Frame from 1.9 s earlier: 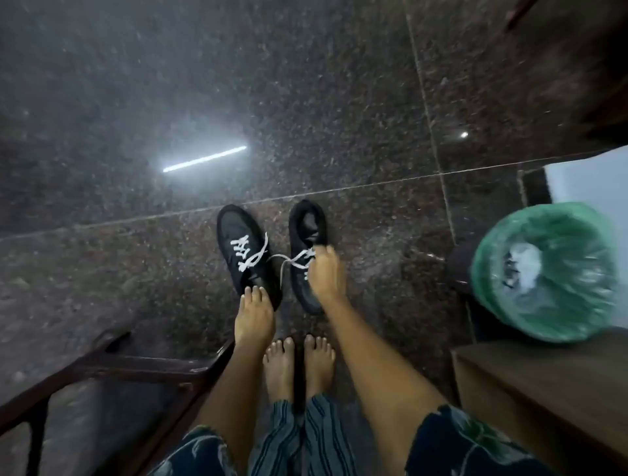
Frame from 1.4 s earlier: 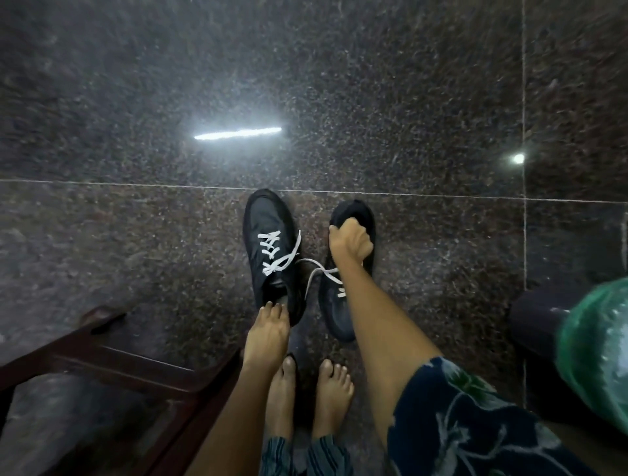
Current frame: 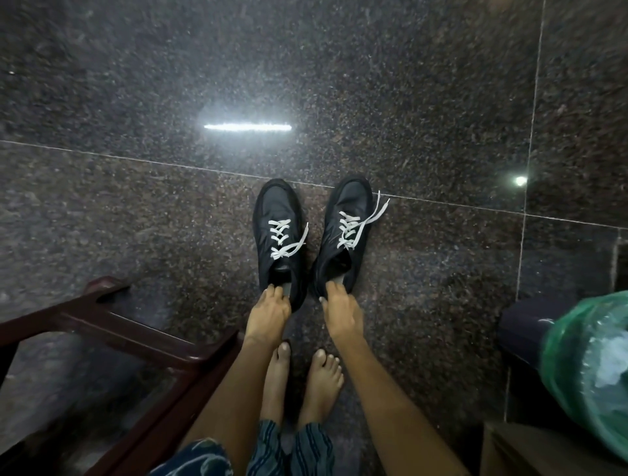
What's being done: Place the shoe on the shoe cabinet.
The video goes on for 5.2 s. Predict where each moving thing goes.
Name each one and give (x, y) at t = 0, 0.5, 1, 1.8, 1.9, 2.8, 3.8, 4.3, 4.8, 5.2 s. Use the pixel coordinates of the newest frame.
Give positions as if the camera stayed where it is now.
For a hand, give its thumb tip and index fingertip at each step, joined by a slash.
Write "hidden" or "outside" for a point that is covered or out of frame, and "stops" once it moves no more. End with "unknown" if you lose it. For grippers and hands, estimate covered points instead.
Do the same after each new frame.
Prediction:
black sneaker with white laces: (281, 243) (299, 263) (490, 390) outside outside outside outside stops
black sneaker with white laces: (344, 238) (353, 266) (561, 455) outside outside outside outside stops
left hand: (277, 307)/(282, 298) (290, 369)/(302, 335) outside unknown
right hand: (324, 297)/(329, 288) (364, 337)/(356, 322) outside unknown

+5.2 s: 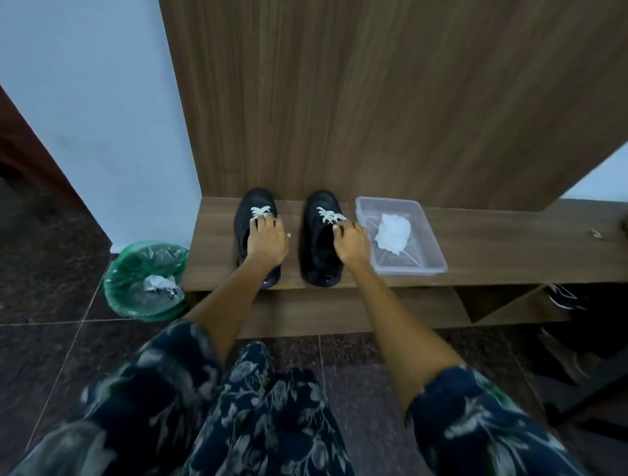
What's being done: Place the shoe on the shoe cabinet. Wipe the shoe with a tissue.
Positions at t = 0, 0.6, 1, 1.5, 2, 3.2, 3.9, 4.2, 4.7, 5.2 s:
crumpled white tissue: (392, 234) (392, 234) (391, 230) (380, 234) (386, 237) (425, 225) (360, 228) (320, 238) (286, 254) (259, 218)
left hand: (287, 233)/(275, 217) (378, 248)/(381, 237) (379, 257)/(376, 256) (372, 257)/(371, 253) (394, 242)/(388, 235) (389, 256)/(385, 252) (355, 229)/(357, 224) (311, 236)/(314, 232) (260, 256)/(258, 244) (217, 226)/(220, 217)
right hand: (339, 227)/(342, 225) (397, 250)/(397, 241) (397, 243)/(407, 242) (394, 241)/(393, 244) (395, 233)/(390, 231) (434, 232)/(432, 218) (361, 230)/(358, 225) (312, 228)/(310, 225) (283, 255)/(289, 244) (250, 226)/(249, 212)

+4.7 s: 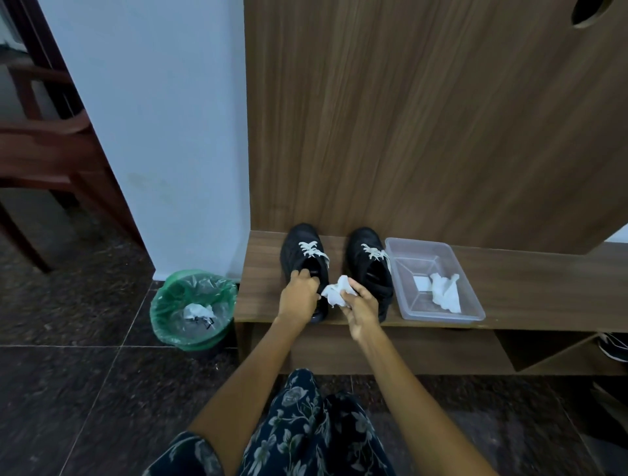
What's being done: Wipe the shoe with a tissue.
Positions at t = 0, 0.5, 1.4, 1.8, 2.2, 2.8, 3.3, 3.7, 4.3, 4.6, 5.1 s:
black sneaker with white laces: (305, 269) (298, 263) (293, 260) (292, 262) (290, 265) (292, 265) (296, 266) (297, 270) (285, 271) stops
crumpled white tissue: (338, 291) (317, 256) (280, 273) (291, 275) (296, 273) (301, 254) (306, 240) (314, 259) (318, 262) (302, 266) (317, 276)
left hand: (316, 292)/(313, 280) (279, 262)/(281, 253) (266, 274)/(268, 264) (265, 280)/(265, 268) (262, 283)/(263, 274) (266, 284)/(266, 271) (281, 287)/(282, 277) (285, 291)/(290, 283) (272, 322)/(278, 293) (276, 306)/(276, 290) (270, 327)/(278, 290)
right hand: (339, 292)/(343, 281) (315, 263)/(312, 250) (258, 305)/(268, 272) (276, 300)/(280, 277) (292, 279)/(288, 268) (283, 274)/(294, 252) (291, 252)/(299, 241) (299, 283)/(305, 266) (317, 270)/(316, 256) (292, 284)/(295, 264) (326, 274)/(320, 271)

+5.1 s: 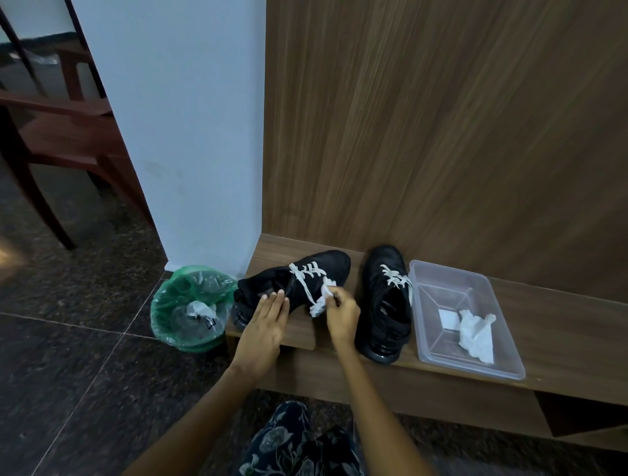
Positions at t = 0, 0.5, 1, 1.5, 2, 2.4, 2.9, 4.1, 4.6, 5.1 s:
crumpled white tissue: (323, 297) (318, 310) (329, 298) (309, 295) (309, 311) (290, 331) (347, 293) (305, 309) (293, 293) (325, 294)
left hand: (260, 351)/(275, 309) (277, 313)/(288, 293) (292, 288)/(299, 275) (270, 284)/(284, 268) (262, 295)/(277, 280) (272, 293)/(280, 277) (297, 296)/(296, 290) (266, 318)/(277, 298) (272, 288)/(276, 279) (259, 295)/(264, 285)
right hand: (333, 297)/(328, 292) (311, 303)/(319, 303) (317, 279)/(321, 276) (300, 275)/(299, 280) (296, 276)/(298, 290) (284, 299)/(279, 295) (358, 285)/(354, 286) (311, 318)/(304, 305) (307, 293)/(300, 283) (336, 305)/(326, 298)

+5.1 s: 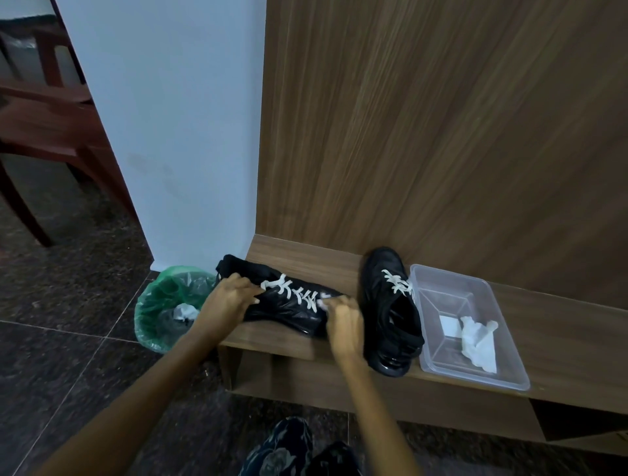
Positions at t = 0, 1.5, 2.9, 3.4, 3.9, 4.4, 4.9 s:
crumpled white tissue: (325, 301) (326, 342) (301, 285) (306, 284) (289, 352) (319, 265) (326, 297)
left hand: (254, 302)/(259, 292) (270, 304)/(264, 278) (291, 293)/(280, 249) (297, 289)/(280, 253) (293, 303)/(292, 255) (308, 274)/(301, 255) (303, 271)/(302, 252)
right hand: (336, 313)/(326, 305) (335, 348)/(324, 338) (317, 301)/(304, 291) (322, 297)/(308, 280) (306, 361)/(287, 343) (330, 283)/(319, 264) (324, 325)/(322, 300)

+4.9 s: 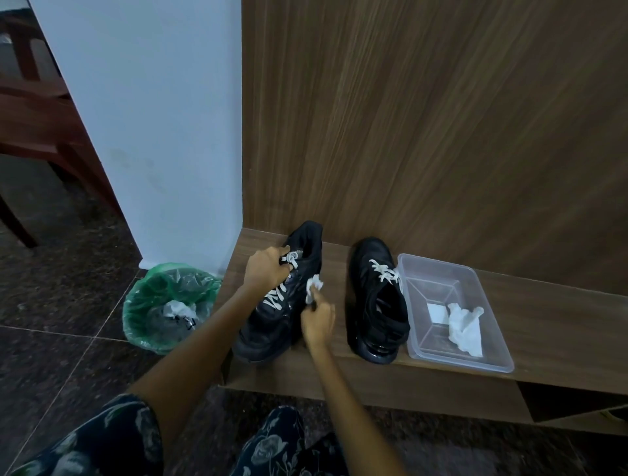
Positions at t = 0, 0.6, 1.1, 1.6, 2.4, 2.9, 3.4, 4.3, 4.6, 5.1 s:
black sneaker with white laces: (281, 292) (272, 300) (273, 299) (273, 299) (276, 297) (275, 298) (259, 288) (255, 289) (268, 296) (267, 298)
crumpled white tissue: (313, 288) (332, 256) (308, 267) (326, 272) (283, 293) (336, 262) (328, 283) (356, 272) (332, 292) (330, 313)
left hand: (289, 262)/(288, 243) (279, 270)/(293, 255) (276, 272)/(265, 279) (276, 272)/(276, 264) (274, 272)/(271, 268) (273, 270)/(277, 260) (254, 265)/(256, 263) (319, 278)/(318, 275) (312, 314)/(322, 302) (306, 318)/(315, 304)
right hand: (312, 315)/(310, 291) (329, 268)/(332, 258) (313, 288)/(306, 271) (299, 285)/(319, 271) (273, 311)/(285, 288) (329, 278)/(330, 262) (326, 293)/(328, 285) (350, 279)/(361, 273) (334, 301)/(329, 296) (329, 317)/(325, 314)

